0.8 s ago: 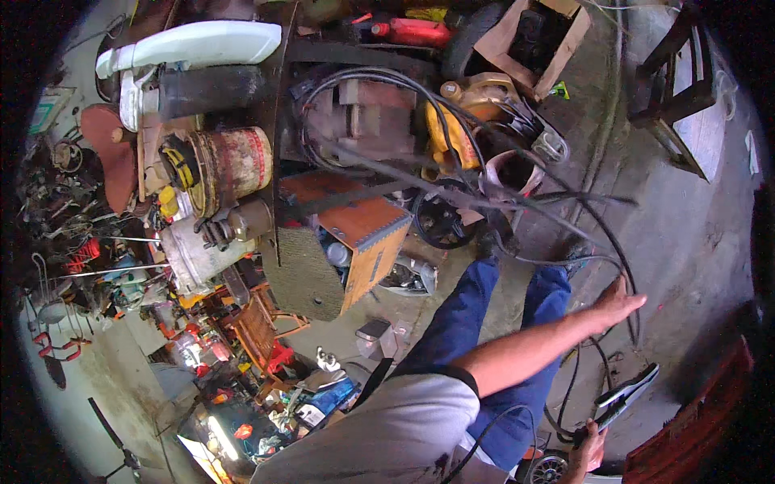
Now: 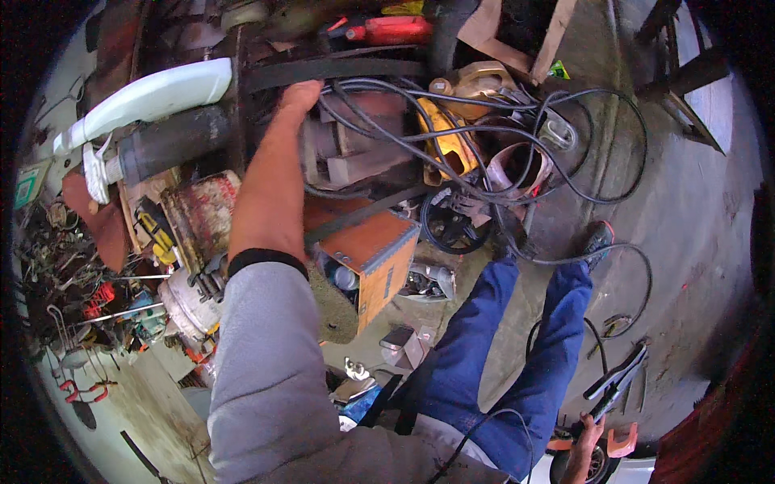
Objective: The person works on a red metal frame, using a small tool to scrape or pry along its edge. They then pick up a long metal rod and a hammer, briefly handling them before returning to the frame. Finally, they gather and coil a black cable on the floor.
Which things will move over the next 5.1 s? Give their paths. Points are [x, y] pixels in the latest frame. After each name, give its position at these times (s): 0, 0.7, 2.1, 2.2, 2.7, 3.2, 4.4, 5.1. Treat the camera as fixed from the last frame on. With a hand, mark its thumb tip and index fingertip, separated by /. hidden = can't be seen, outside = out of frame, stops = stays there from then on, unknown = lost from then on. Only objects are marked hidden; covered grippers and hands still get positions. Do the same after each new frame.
black welding cable: [454, 139] [453, 139] [432, 169] [433, 174] [433, 163] [419, 163] [433, 161] [419, 187]
black welding shield with electrode holder: [618, 379] [621, 382] [628, 369] [630, 370] [644, 350] [635, 351] [631, 330] [628, 308]
left hand: [327, 78]/[311, 84] [300, 98]/[290, 98] [280, 112]/[292, 116] [282, 114]/[293, 117] [336, 160]/[341, 153] [277, 116]/[301, 95] [288, 123]/[297, 107] [281, 176]/[284, 162]
right hand: [586, 417]/[593, 409] [590, 415]/[597, 414] [593, 416]/[604, 406] [593, 419]/[606, 408] [602, 409]/[616, 397] [594, 413]/[610, 399] [601, 394]/[614, 385] [608, 378]/[619, 366]

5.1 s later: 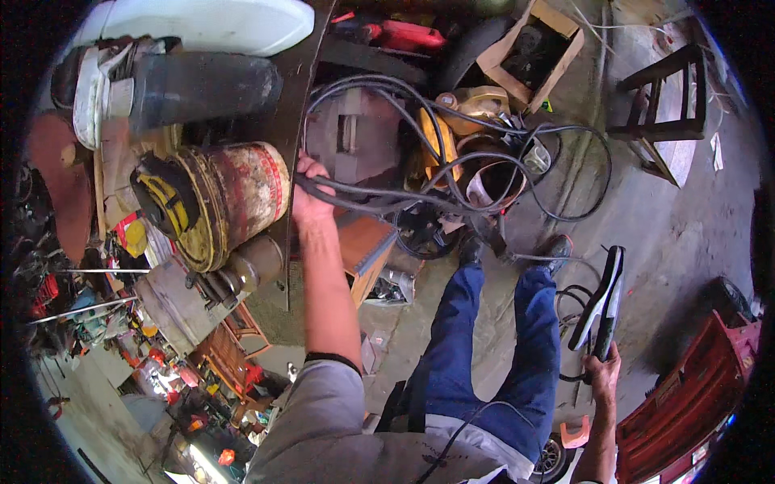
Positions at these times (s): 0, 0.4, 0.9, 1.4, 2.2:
black welding cable: [430, 194] [448, 211] [417, 209] [407, 209] [521, 255]
black welding shield with electrode holder: [601, 302] [595, 297] [610, 265] [511, 199] [682, 355]
metal ground clamp: hidden [326, 154] [493, 206] [502, 176] [643, 307]
left hand: [282, 165]/[290, 149] [341, 199]/[343, 203] [452, 203]/[461, 196] [470, 202]/[474, 202] [518, 330]/[518, 302]
right hand: [590, 358]/[597, 349] [586, 352]/[593, 341] [584, 321]/[585, 307] [485, 227]/[473, 214] [636, 396]/[640, 373]

